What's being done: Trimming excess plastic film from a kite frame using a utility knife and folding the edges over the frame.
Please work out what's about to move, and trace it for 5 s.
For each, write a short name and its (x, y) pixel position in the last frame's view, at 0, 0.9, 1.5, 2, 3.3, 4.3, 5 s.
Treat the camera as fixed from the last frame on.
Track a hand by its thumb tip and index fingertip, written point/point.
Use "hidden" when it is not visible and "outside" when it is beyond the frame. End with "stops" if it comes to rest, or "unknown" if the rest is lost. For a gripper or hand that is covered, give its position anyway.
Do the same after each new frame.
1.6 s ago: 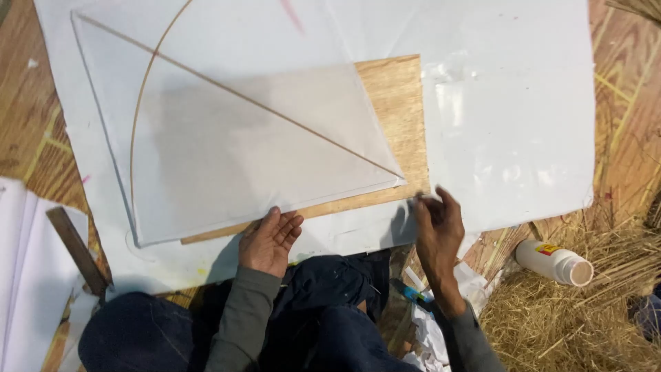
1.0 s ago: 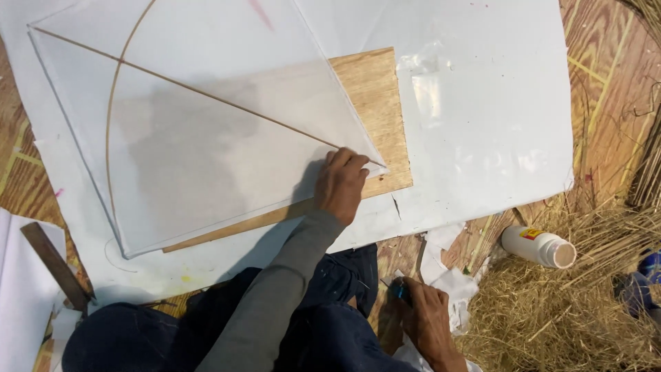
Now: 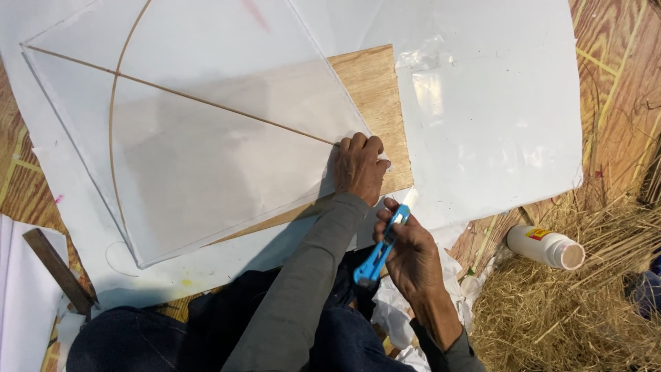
blue utility knife: (384, 242) (389, 200) (385, 199) (389, 224) hidden (451, 232) (451, 232)
left hand: (387, 161)/(379, 156) (382, 163)/(378, 156) (382, 161)/(378, 156) (382, 163)/(378, 155) (362, 174)/(368, 161) (353, 197)/(354, 170) (357, 181)/(360, 182)
right hand: (397, 227)/(390, 200) (384, 216)/(393, 194) (376, 216)/(388, 196) (376, 247)/(393, 221) (424, 209)/(444, 185) (380, 181)/(401, 152) (389, 171)/(405, 147)

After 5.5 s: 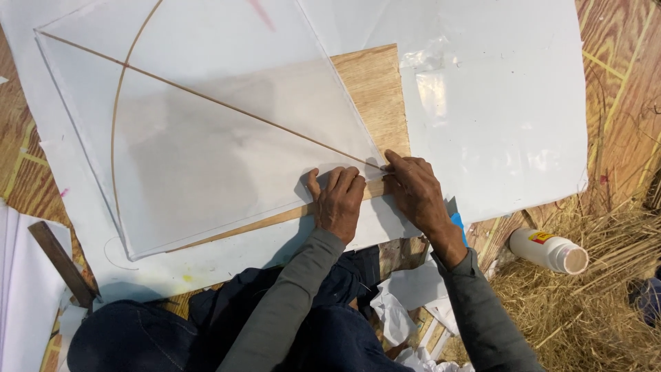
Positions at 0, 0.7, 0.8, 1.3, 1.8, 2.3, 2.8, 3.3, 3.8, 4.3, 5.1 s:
translucent plastic kite with bamboo frame: (202, 96) (204, 96) (204, 96) (202, 97) (198, 103) (198, 102) (198, 101) (221, 78) (232, 79) stops
left hand: (363, 180)/(361, 185) (359, 176)/(349, 184) (358, 175)/(347, 183) (357, 175)/(347, 182) (356, 178)/(342, 186) (323, 186)/(309, 196) (322, 186)/(308, 194) (342, 165)/(331, 173) (316, 184)/(302, 191) (299, 186)/(286, 198) (288, 196)/(273, 208)
right hand: (388, 178)/(385, 149) (390, 173)/(396, 140) (390, 172)/(400, 138) (379, 194)/(383, 169) (374, 188)/(380, 161) (372, 190)/(378, 162) (347, 204)/(354, 171) (377, 179)/(391, 147) (364, 187)/(375, 155) (351, 195)/(361, 160) (381, 181)/(398, 149)

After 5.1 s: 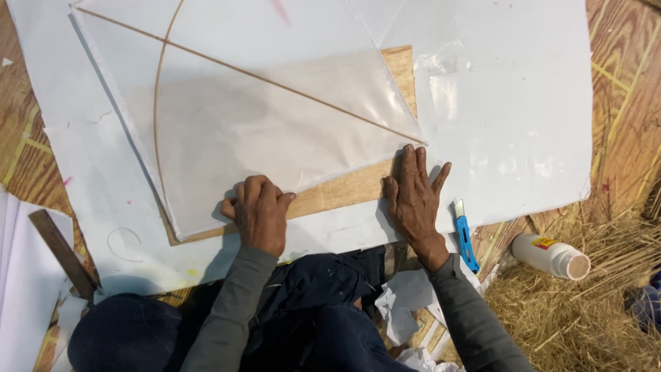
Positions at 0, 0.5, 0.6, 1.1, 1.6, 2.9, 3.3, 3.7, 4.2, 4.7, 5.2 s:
translucent plastic kite with bamboo frame: (244, 71) (245, 73) (246, 73) (250, 72) (267, 55) (279, 41) (281, 42) (280, 41) (281, 40) stops
left hand: (295, 190)/(280, 201) (277, 192)/(262, 205) (277, 193)/(262, 205) (283, 194)/(268, 203) (321, 179)/(306, 186) (299, 178)/(287, 189) (275, 206)/(263, 206) (291, 195)/(276, 196) (260, 198)/(259, 205) (255, 206)/(255, 208) (258, 204)/(253, 206)
right hand: (389, 178)/(407, 147) (383, 179)/(406, 147) (368, 186)/(387, 150) (340, 194)/(355, 161) (340, 190)/(350, 153) (318, 200)/(324, 162) stops

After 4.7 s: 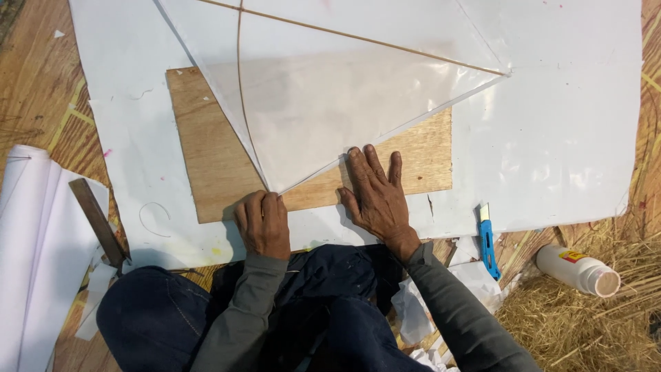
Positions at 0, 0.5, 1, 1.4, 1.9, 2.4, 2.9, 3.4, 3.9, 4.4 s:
translucent plastic kite with bamboo frame: (321, 29) (321, 30) (320, 26) (316, 25) (316, 27) (318, 31) (318, 32) (289, 55) (278, 75) (276, 74)
left hand: (278, 193)/(277, 195) (279, 191)/(274, 193) (273, 192)/(265, 187) (271, 192)/(264, 188) (271, 191)/(260, 190) (271, 193)/(259, 190) (266, 197)/(256, 190) (210, 201)/(200, 197) (190, 212)/(173, 205) (199, 210)/(185, 203)
right hand: (341, 189)/(348, 152) (341, 190)/(349, 152) (339, 190)/(347, 152) (281, 228)/(282, 187) (304, 204)/(311, 164) (378, 162)/(396, 122) (515, 86)/(538, 68) (465, 141)/(484, 122) (442, 176)/(463, 161) (446, 181)/(465, 162)

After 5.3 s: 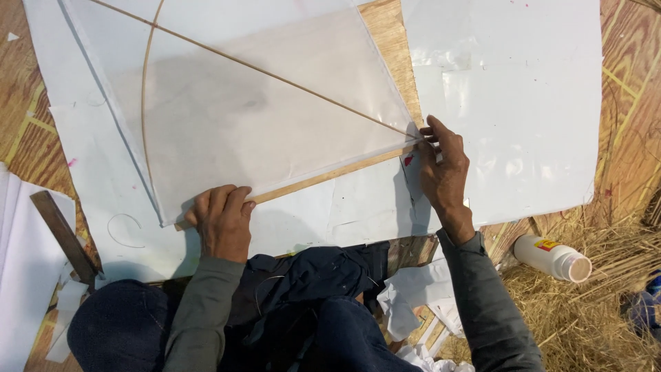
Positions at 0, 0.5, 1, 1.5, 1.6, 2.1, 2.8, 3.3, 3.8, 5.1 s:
left hand: (256, 197)/(249, 191) (259, 193)/(252, 200) (263, 203)/(272, 195) (271, 197)/(284, 192) (277, 196)/(289, 191) (292, 189)/(299, 188) (295, 193)/(301, 188) (285, 200)/(297, 188) stops
right hand: (423, 142)/(428, 116) (425, 141)/(424, 116) (423, 148)/(420, 127) (408, 156)/(400, 136) (403, 159)/(395, 141) (388, 175)/(380, 154) (454, 179)/(473, 156) (536, 273)/(569, 268) (526, 269)/(563, 269) (545, 277)/(572, 278)

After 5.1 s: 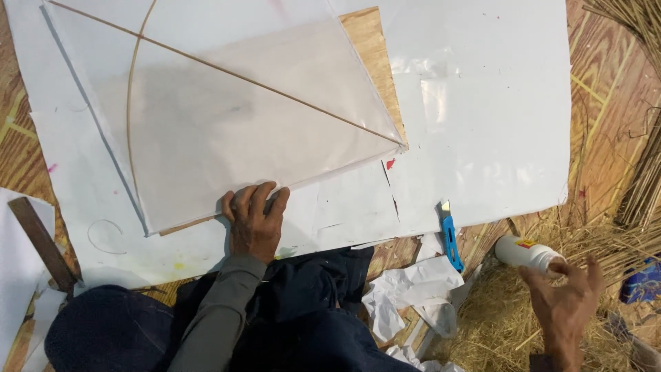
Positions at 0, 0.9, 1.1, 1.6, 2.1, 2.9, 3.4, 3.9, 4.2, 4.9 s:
right hand: (524, 271)/(549, 271) (403, 148)/(425, 125) (404, 149)/(429, 125) (406, 147)/(438, 124) (410, 150)/(423, 131) (408, 160)/(393, 148) (391, 169)/(377, 152) (343, 189)/(335, 164) (343, 188)/(343, 160) (358, 182)/(362, 157)

